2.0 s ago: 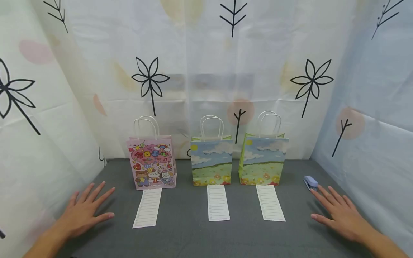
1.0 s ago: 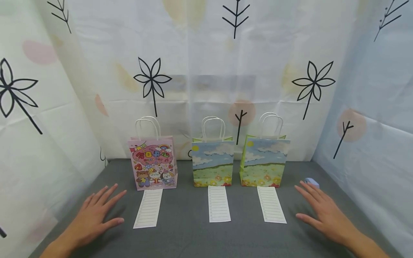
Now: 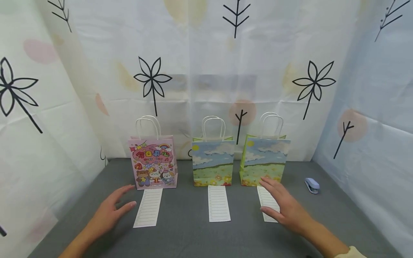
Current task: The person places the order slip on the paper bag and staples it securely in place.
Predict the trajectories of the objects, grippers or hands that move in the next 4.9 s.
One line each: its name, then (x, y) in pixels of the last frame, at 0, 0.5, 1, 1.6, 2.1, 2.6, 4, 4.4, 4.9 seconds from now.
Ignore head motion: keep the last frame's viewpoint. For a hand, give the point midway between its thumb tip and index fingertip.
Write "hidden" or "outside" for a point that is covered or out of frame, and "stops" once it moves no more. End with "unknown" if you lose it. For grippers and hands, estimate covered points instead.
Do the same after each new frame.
white lined order slip: (148, 208) (148, 208) (148, 208) (148, 208) (148, 208) (148, 208) (145, 203) (144, 192) (145, 180)
left hand: (133, 195) (135, 188) (139, 189) (141, 190) (144, 194) (144, 195) (141, 184) (138, 176) (137, 168)
right hand: (260, 196) (236, 194) (215, 187) (191, 174) (180, 162) (169, 150) (164, 145) (165, 148) (166, 148)

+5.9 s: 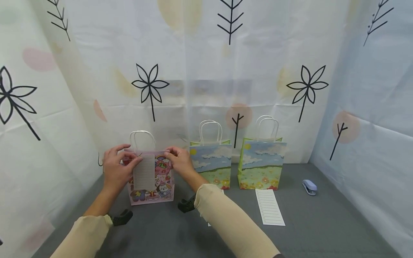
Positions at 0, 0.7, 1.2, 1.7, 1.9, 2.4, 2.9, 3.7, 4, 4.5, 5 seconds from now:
right hand: (162, 154) (159, 154) (156, 156) (157, 156) (157, 156) (157, 156) (158, 152) (187, 166) (202, 174) (232, 182) (256, 186)

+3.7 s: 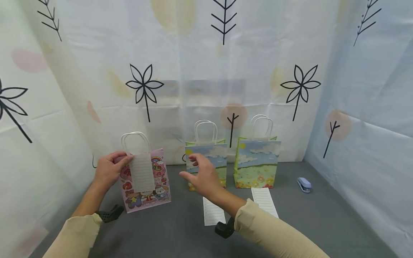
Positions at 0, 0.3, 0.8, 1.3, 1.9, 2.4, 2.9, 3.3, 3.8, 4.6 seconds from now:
right hand: (182, 166) (197, 174) (228, 181) (251, 185) (276, 182) (292, 182) (303, 183) (308, 185) (303, 185) (301, 188)

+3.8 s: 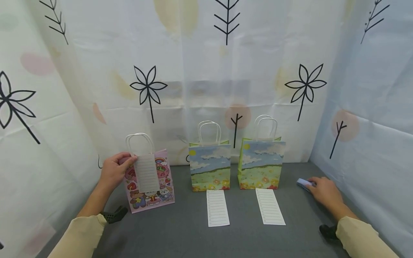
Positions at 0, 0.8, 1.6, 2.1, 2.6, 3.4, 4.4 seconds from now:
small light blue stapler: (306, 185) (304, 187) (305, 188) (297, 186) (287, 185) (262, 189) (222, 183)
right hand: (309, 186) (306, 189) (307, 193) (300, 191) (288, 190) (262, 192) (220, 188)

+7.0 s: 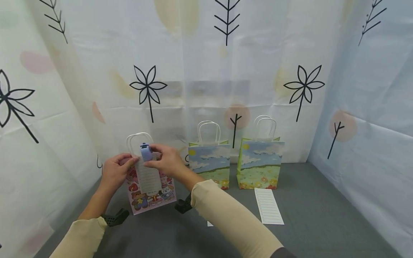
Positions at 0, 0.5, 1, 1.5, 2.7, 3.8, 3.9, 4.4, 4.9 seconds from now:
small light blue stapler: (146, 153) (143, 155) (143, 157) (143, 157) (143, 159) (144, 158) (145, 158) (145, 156) (156, 161)
right hand: (143, 156) (140, 157) (141, 160) (142, 161) (143, 165) (144, 164) (144, 163) (143, 158) (153, 164)

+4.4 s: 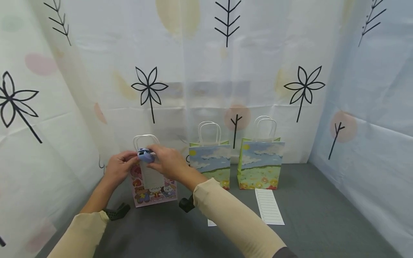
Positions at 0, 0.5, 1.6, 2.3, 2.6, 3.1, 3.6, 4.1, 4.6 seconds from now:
small light blue stapler: (146, 156) (157, 161) (203, 180) (246, 187) (259, 190) (280, 190) (292, 188) stops
left hand: (138, 157) (139, 154) (139, 149) (138, 148) (138, 148) (133, 146) (127, 148) (128, 154) (143, 167)
right hand: (144, 158) (154, 163) (200, 183) (245, 190) (259, 193) (281, 194) (293, 192) (296, 192) (299, 188)

